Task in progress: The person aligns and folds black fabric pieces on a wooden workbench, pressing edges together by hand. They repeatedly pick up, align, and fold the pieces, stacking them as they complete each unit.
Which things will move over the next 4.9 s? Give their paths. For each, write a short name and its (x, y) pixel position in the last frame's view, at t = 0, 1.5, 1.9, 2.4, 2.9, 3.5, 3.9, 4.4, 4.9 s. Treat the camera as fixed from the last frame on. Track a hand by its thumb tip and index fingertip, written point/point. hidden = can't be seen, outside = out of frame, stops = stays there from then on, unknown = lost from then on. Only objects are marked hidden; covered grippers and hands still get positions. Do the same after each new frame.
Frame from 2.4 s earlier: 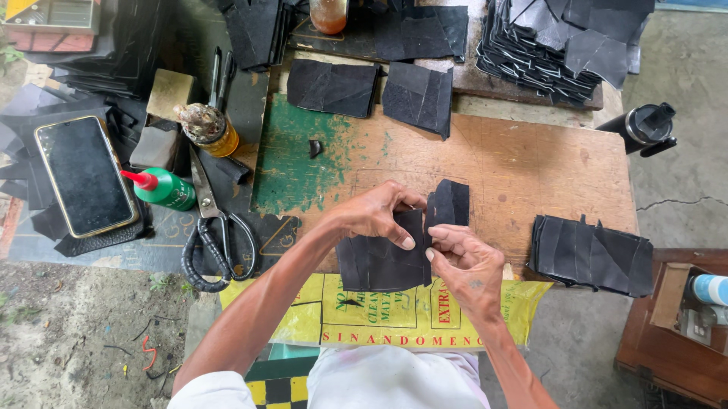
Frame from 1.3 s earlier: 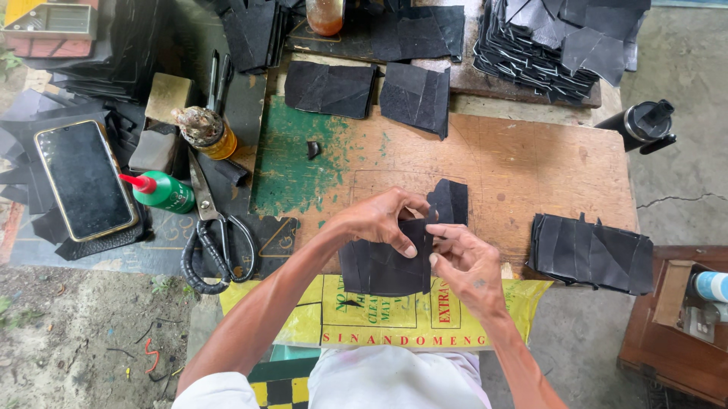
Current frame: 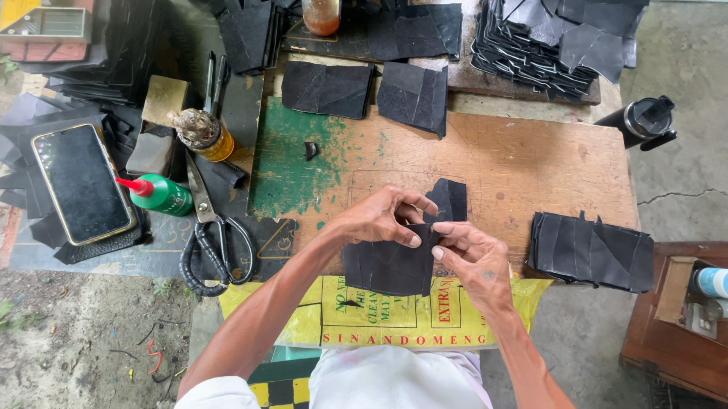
left hand: (414, 246)/(434, 214) (418, 238)/(432, 210) (419, 242)/(434, 212) (422, 234)/(431, 208) stops
right hand: (436, 253)/(436, 229) (437, 248)/(438, 225) (437, 250)/(435, 225) (438, 246)/(440, 223) (443, 238)/(446, 217) (440, 237)/(448, 213) (447, 233)/(451, 210) (439, 238)/(437, 244) (444, 234)/(436, 233)

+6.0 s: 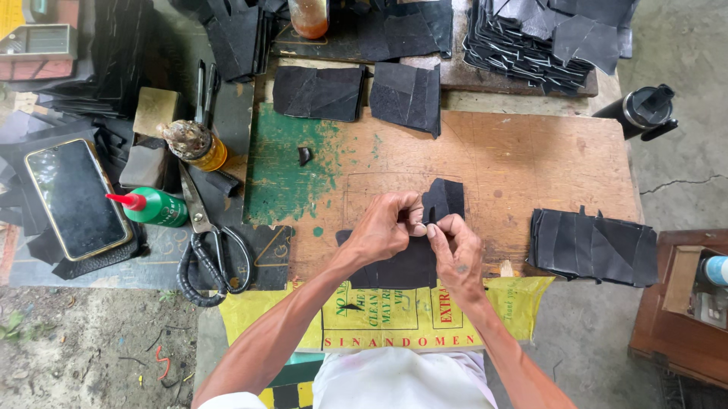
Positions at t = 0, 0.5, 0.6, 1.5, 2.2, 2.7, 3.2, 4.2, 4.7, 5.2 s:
large black patchwork fabric panel: (389, 258) (383, 258) (380, 252) (353, 231) (362, 221) (362, 227) (373, 215) (384, 215) (398, 209) (507, 205)
small black fabric piece: (444, 206) (444, 206) (444, 206) (444, 206) (453, 201) (494, 203) (458, 217) (461, 217) (440, 241) (382, 207)
left hand: (402, 225)/(408, 223) (418, 223)/(408, 207) (416, 218)/(405, 203) (388, 257)/(378, 234) (391, 251)/(382, 222) (397, 252)/(389, 235) (409, 244)/(399, 221) (413, 246)/(407, 222) (420, 251)/(418, 237) (374, 236)/(361, 197)
right hand: (430, 225)/(434, 236) (419, 239)/(418, 249) (424, 251)/(416, 257) (422, 251)/(418, 256) (446, 236)/(458, 195) (484, 223)/(497, 204) (447, 239)/(450, 226) (458, 235)/(463, 222) (493, 219)/(473, 206) (477, 227)/(487, 216)

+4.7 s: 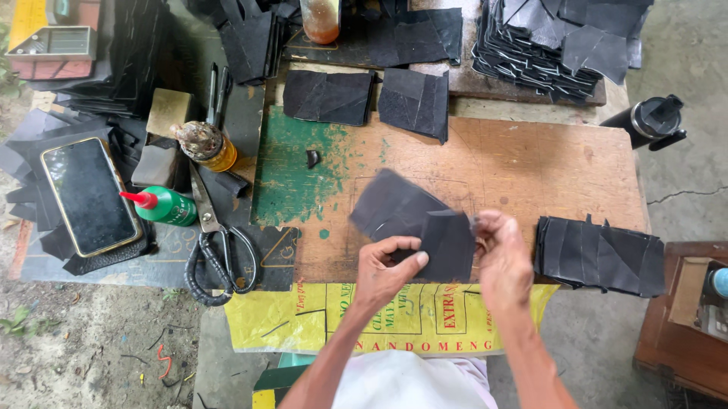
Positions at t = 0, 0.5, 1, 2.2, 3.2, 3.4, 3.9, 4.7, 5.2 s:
large black patchwork fabric panel: (404, 214) (512, 212) (497, 224) (490, 218) stops
small black fabric piece: (445, 247) (385, 212) (378, 235) (405, 218) stops
left hand: (425, 255)/(423, 242) (379, 239)/(367, 201) (370, 231)/(351, 200) (413, 244)/(410, 208) stops
right hand: (498, 225)/(478, 213) (481, 234)/(492, 223) (466, 241)/(476, 221) (457, 239)/(458, 218) (456, 239)/(460, 217) (457, 239)/(460, 217) (452, 241)/(465, 219) (437, 250)/(444, 235) (435, 249)/(441, 240)

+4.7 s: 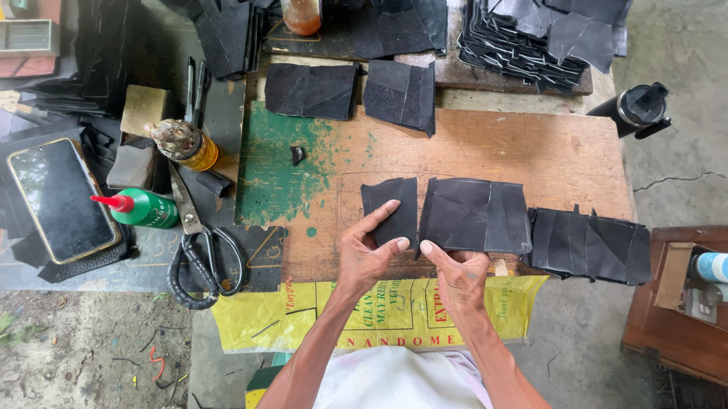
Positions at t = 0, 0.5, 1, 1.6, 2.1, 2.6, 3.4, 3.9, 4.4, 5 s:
large black patchwork fabric panel: (474, 216) (479, 218) (479, 218) (483, 220) (488, 222) (478, 221) (478, 219) (472, 220) (466, 220) (464, 222)
small black fabric piece: (390, 212) (391, 212) (391, 212) (394, 211) (395, 212) (394, 213) (394, 215) (394, 217) (392, 219) (389, 234)
left hand: (409, 243)/(396, 203) (408, 242)/(398, 203) (409, 241)/(399, 202) (410, 238)/(400, 202) (412, 238)/(402, 201) (416, 241)/(401, 203) (411, 235)/(401, 204) (411, 234)/(401, 208) (412, 235)/(401, 210) (409, 234)/(422, 181)

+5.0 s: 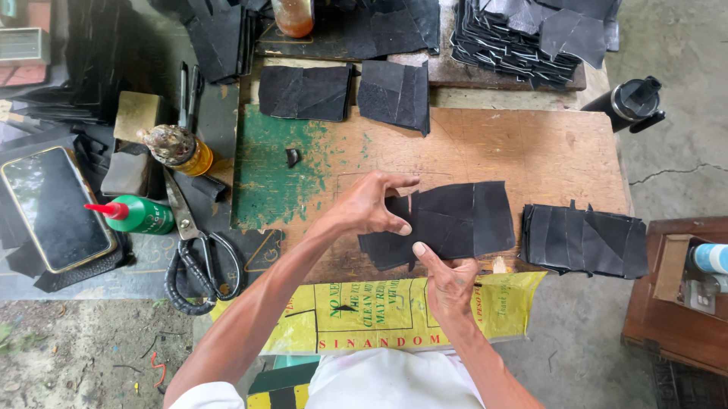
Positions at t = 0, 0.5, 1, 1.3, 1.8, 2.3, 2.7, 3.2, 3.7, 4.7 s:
large black patchwork fabric panel: (461, 220) (438, 229) (433, 241) (433, 241) (431, 243) (433, 244) (429, 242) (432, 241) (429, 243) (425, 244)
small black fabric piece: (387, 234) (371, 239) (372, 245) stops
left hand: (406, 234)/(419, 180) (389, 237)/(407, 194) (382, 240)/(410, 195) (383, 241)/(408, 197) (383, 242)/(406, 200) (382, 240)/(405, 199) (381, 229)/(399, 196) (386, 223)/(399, 189) (389, 216)/(399, 188) (388, 213)/(398, 189)
right hand: (419, 250)/(425, 235) (414, 232)/(423, 189) (413, 232)/(415, 222) (411, 230)/(413, 224) (411, 232)/(413, 225) (409, 232)/(410, 222) (409, 229)/(410, 224) (409, 224)/(410, 216) (409, 223)/(407, 213) (406, 219)/(406, 215)

